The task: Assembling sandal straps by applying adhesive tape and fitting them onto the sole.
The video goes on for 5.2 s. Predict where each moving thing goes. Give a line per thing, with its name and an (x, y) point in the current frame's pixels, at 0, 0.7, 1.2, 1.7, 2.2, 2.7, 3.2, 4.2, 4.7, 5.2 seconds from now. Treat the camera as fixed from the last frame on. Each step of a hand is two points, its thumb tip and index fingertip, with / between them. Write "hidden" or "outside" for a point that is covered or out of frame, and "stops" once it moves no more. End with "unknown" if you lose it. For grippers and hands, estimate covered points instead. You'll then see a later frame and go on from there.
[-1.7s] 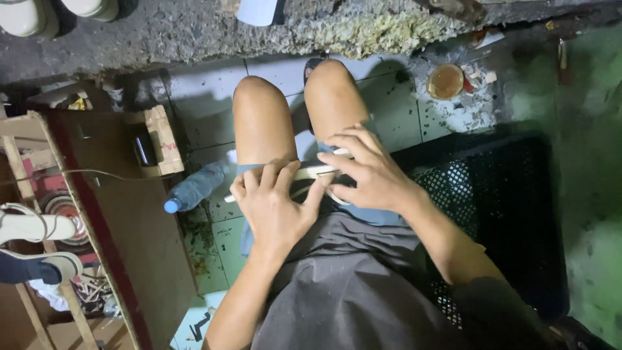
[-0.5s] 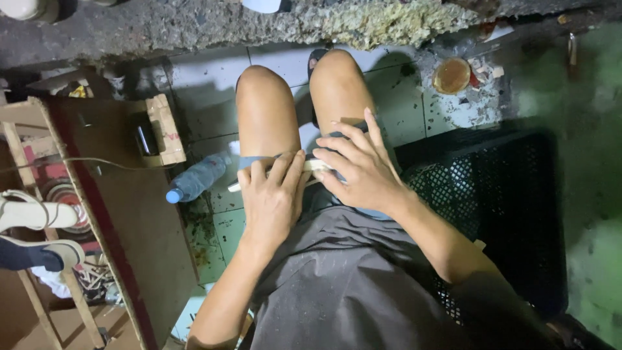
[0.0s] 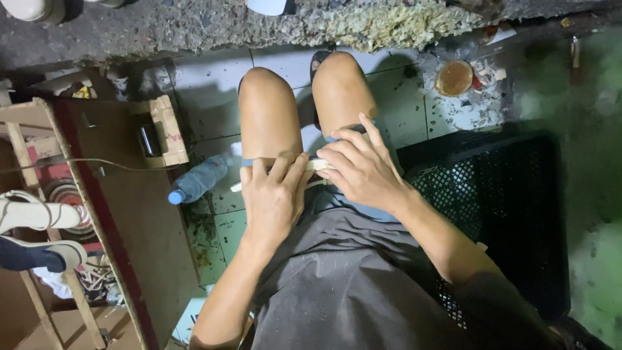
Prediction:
cream strappy sandal with black sole: (309, 165) (312, 168) (310, 168) (319, 167) (324, 165) (356, 172) (353, 180) (308, 169) (320, 187) (320, 185)
long metal hand tool with taped grip: outside outside outside outside outside outside outside outside (388, 159) (371, 221)
left hand: (309, 168)/(306, 158) (339, 182)/(309, 157) (329, 180)/(335, 176) (326, 177)/(323, 159) (323, 167)/(323, 153) (357, 183)/(354, 163) (358, 204)/(297, 124) (266, 119)/(288, 100) (300, 117)/(303, 119) (305, 117)/(309, 121)
right hand: (323, 168)/(319, 155) (337, 172)/(329, 150) (339, 167)/(334, 154) (329, 170)/(331, 155) (352, 142)/(346, 134) (413, 103)/(381, 126) (356, 204)/(341, 166) outside (326, 156)/(326, 145) (335, 196)/(333, 194)

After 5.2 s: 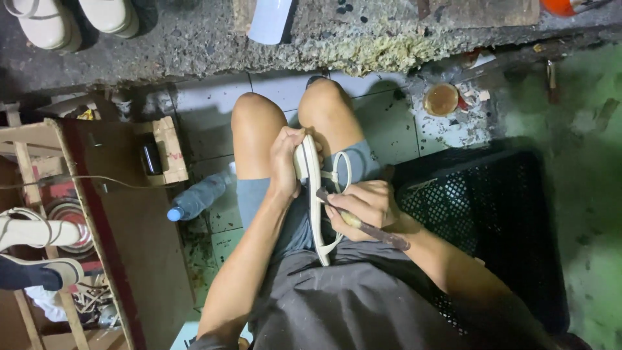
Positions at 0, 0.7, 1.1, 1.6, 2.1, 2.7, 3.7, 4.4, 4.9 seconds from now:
cream strappy sandal with black sole: (316, 197) (319, 201) (322, 201) (291, 133) (301, 130) (308, 137) (301, 174) (278, 184) (262, 193)
long metal hand tool with taped grip: (363, 226) (369, 155) (372, 112) (379, 128) (375, 167) (376, 115) (415, 12) stops
left hand: (301, 133)/(305, 137) (300, 140)/(305, 142) (305, 140)/(311, 145) (257, 80)/(294, 103) (277, 93)/(312, 112) (289, 109)/(320, 127) (310, 185)/(220, 130) (289, 196)/(213, 142) (266, 201)/(212, 149)
right hand: (330, 205)/(328, 202) (327, 153)/(330, 154) (329, 129)/(330, 129) (338, 124)/(339, 116) (326, 146)/(328, 144) (325, 130)/(328, 126) (312, 205)/(292, 175) (272, 206)/(263, 192) (246, 214)/(234, 198)

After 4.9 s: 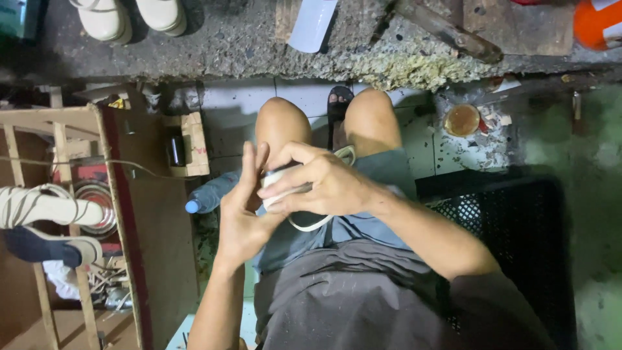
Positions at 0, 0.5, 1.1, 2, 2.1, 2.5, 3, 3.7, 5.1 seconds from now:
cream strappy sandal with black sole: (290, 192) (307, 183) (318, 180) (334, 167) (341, 168) (351, 164) (355, 163) (369, 221) (349, 208)
left hand: (291, 200)/(246, 145) (279, 188)/(276, 153) (291, 188)/(302, 165) (329, 186)/(341, 150) (338, 182)/(347, 156) (349, 172)/(349, 159) (350, 170)/(351, 157) (355, 219)/(335, 153) (296, 203)/(283, 188)
right hand: (273, 210)/(264, 194) (355, 177)/(335, 144) (346, 175)/(337, 154) (371, 168)/(353, 148) (364, 168)/(355, 150) (369, 166)/(371, 149) (377, 162)/(380, 153) (351, 203)/(355, 195) (272, 196)/(276, 192)

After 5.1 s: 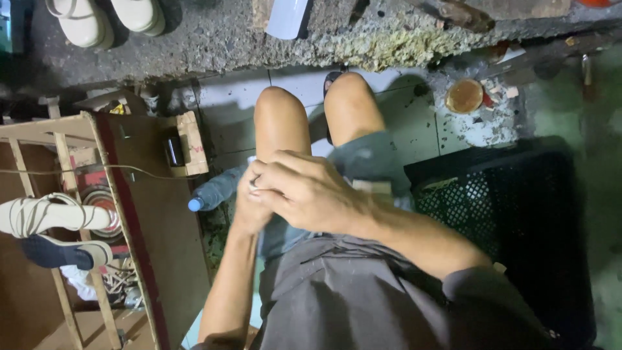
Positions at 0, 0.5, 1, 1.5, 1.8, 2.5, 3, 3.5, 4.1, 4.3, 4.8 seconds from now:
cream strappy sandal with black sole: (326, 192) (298, 182) (304, 180) (301, 105) (291, 108) (318, 171) (325, 175) stops
pale blue sticker sheet: (288, 17) (288, 17) (288, 17) (288, 17) (288, 17) (288, 17) (275, 18) (318, 130) (318, 140) (320, 144) (326, 145)
left hand: (288, 193)/(273, 179) (280, 192)/(279, 174) (272, 177)/(276, 167) (320, 174)/(308, 142) (301, 139)/(302, 132) (311, 196)/(328, 190) (286, 209)/(293, 202) (304, 125)/(304, 120) (309, 134)/(310, 128) (313, 130)/(315, 126) (321, 127)/(322, 126)
right hand: (249, 186)/(253, 182) (292, 186)/(290, 172) (353, 197)/(327, 170) (312, 145)/(318, 135) (316, 131)/(312, 145) (307, 103)/(302, 107) (292, 13)/outside (328, 118)/(323, 107) (323, 120)/(318, 120) (325, 120)/(318, 121) (331, 120)/(326, 121)

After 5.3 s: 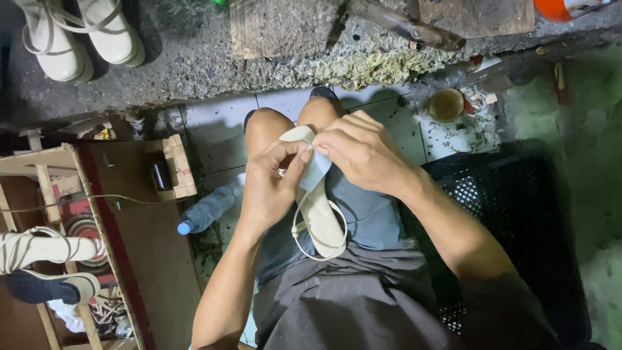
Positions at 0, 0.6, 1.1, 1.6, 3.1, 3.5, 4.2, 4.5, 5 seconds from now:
cream strappy sandal with black sole: (315, 199) (315, 199) (315, 199) (315, 199) (315, 202) (308, 177) stops
pale blue sticker sheet: (315, 169) (317, 168) (318, 159) (273, 36) stops
left hand: (309, 153)/(310, 152) (313, 152)/(315, 151) (307, 156)/(308, 150) (276, 60)/(281, 71) (325, 128)/(312, 127) (283, 131)/(269, 118) (312, 199)/(300, 177) (308, 196)/(300, 181) (298, 186)/(302, 182)
right hand: (321, 142)/(316, 146) (324, 142)/(318, 149) (334, 135)/(330, 142) (349, 114)/(342, 112) (335, 141)/(345, 111) (339, 181)/(343, 159) (318, 195)/(327, 184) (318, 194)/(327, 183) (330, 190)/(333, 180)

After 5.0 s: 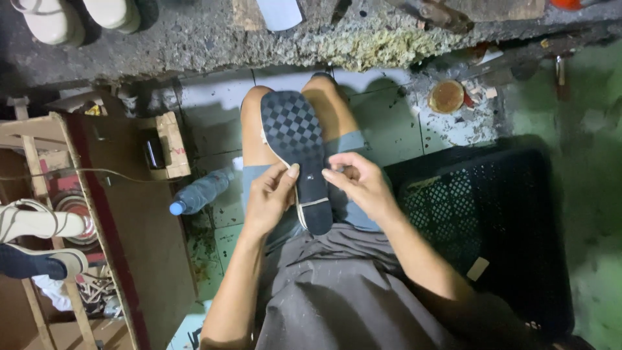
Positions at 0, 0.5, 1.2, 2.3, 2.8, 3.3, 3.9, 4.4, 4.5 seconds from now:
cream strappy sandal with black sole: (303, 160) (318, 177) (296, 180) (291, 117) (293, 149) (322, 182) (325, 197) (486, 191) (511, 212)
left hand: (296, 169)/(300, 165) (306, 190)/(311, 178) (241, 147)/(252, 142) (279, 162)/(299, 180) (294, 177)/(295, 188) (305, 205)/(293, 217) (297, 213)/(267, 213) (270, 159)/(275, 148) (267, 162)/(272, 155)
right hand: (329, 174)/(332, 164) (335, 164)/(349, 137) (367, 123)/(340, 123) (296, 165)/(305, 155) (358, 137)/(349, 99) (346, 132)/(343, 121) (366, 164)/(330, 171) (545, 210)/(514, 194) (553, 227)/(528, 210)

